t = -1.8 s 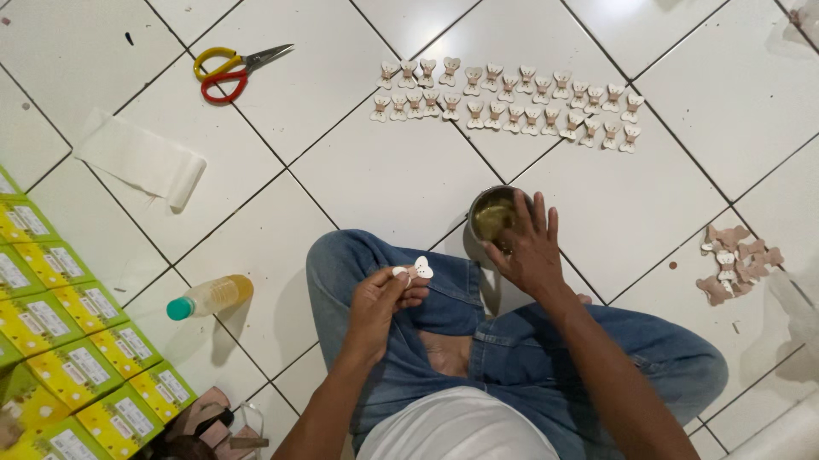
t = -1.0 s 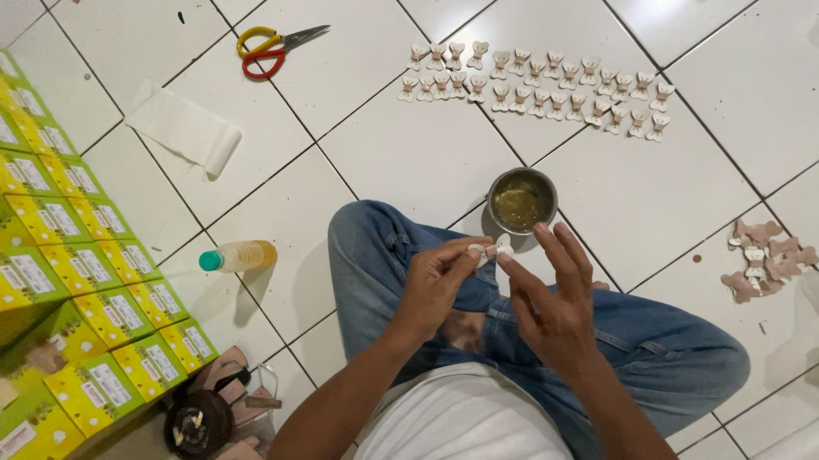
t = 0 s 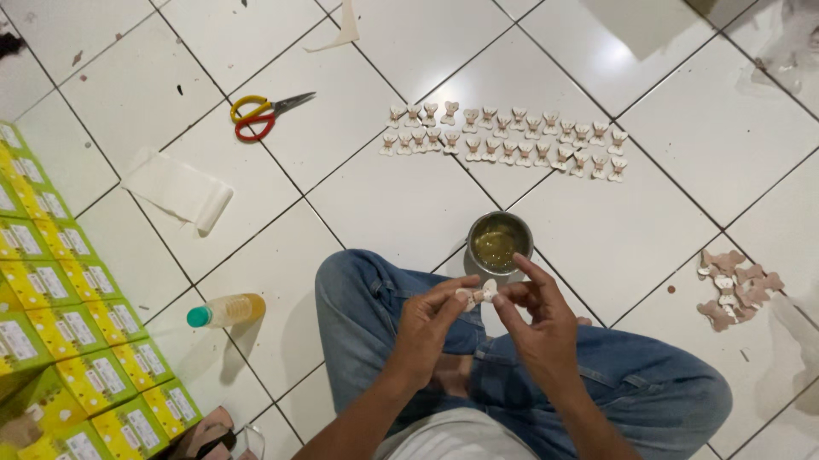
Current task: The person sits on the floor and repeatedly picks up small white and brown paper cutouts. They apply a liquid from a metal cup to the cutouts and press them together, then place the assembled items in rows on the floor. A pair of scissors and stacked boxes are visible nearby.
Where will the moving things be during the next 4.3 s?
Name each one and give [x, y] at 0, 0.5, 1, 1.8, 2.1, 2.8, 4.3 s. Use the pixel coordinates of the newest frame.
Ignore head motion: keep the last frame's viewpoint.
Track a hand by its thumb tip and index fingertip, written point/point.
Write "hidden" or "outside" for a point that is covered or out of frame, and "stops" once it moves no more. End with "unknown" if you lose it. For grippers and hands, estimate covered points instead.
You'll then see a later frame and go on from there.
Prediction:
white and brown bear-shaped cutout: [477, 295] [433, 289] [439, 291] [457, 295] [452, 290] [445, 287] [396, 276]
left hand: [462, 293]/[482, 290] [418, 288]/[437, 282] [424, 289]/[443, 282] [445, 290]/[465, 285] [439, 287]/[458, 284] [433, 283]/[451, 282] [384, 278]/[395, 278]
right hand: [497, 301]/[516, 258] [496, 278]/[512, 248] [501, 287]/[514, 281] [484, 333]/[468, 308] [501, 329]/[489, 311] [502, 297]/[509, 288] [475, 280]/[490, 255]

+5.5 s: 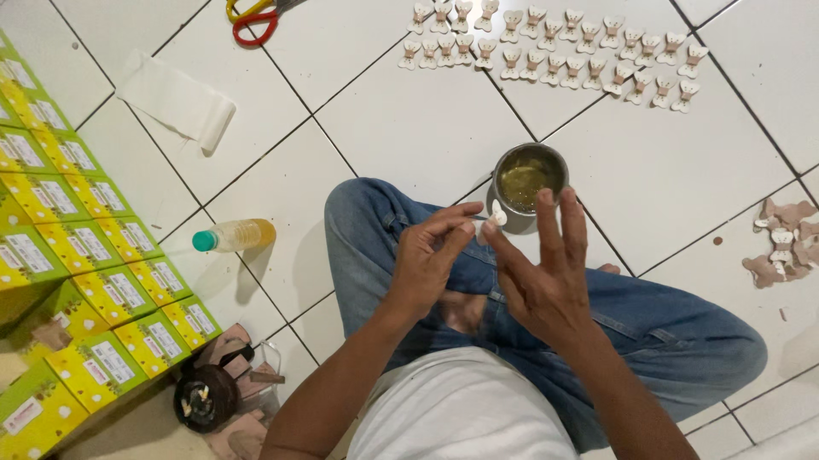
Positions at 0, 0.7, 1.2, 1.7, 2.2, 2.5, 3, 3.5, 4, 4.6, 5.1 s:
white and brown bear-shaped cutout: [490, 222] [466, 213] [441, 181] [382, 92] [384, 63] stops
left hand: [467, 226]/[482, 224] [447, 219]/[462, 224] [430, 193]/[442, 186] [388, 98]/[390, 100] [395, 89]/[400, 91] [398, 93]/[401, 97] [393, 95]/[397, 105] [408, 102]/[416, 121] [564, 262]/[561, 265] [460, 211]/[482, 171] [489, 278]/[511, 241]
right hand: [506, 258]/[487, 232] [522, 224]/[530, 214] [536, 251]/[539, 227] [645, 236]/[665, 222] [610, 275]/[638, 242] [631, 261]/[641, 242] [626, 268]/[644, 243] [624, 223]/[658, 199] [637, 237]/[682, 183] [473, 127]/[501, 65] [664, 184]/[724, 127]

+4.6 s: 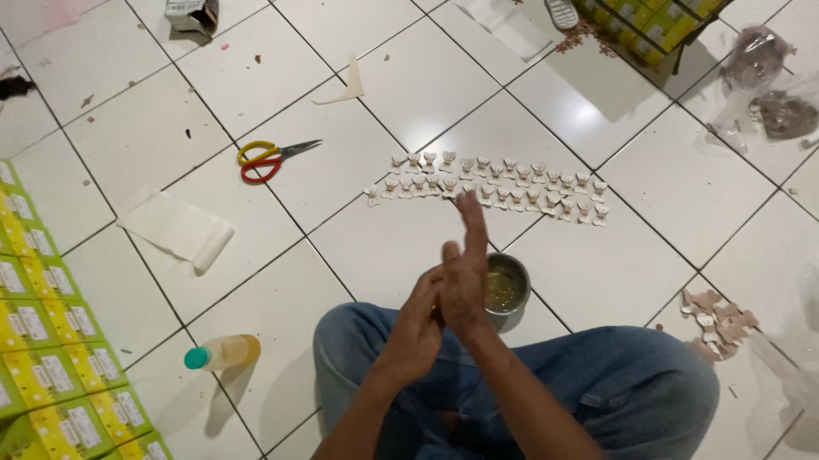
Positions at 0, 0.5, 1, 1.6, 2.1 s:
white and brown bear-shaped cutout: [703, 350] [703, 350] [662, 352] [738, 347] [538, 298]
left hand: [440, 318]/[456, 281] [476, 382]/[491, 342] [375, 303]/[375, 302] [412, 328]/[401, 315] [473, 328]/[472, 309]
right hand: [449, 244]/[464, 199] [604, 282]/[632, 238] [651, 353]/[681, 329] [733, 353]/[775, 348] [554, 299]/[573, 267]

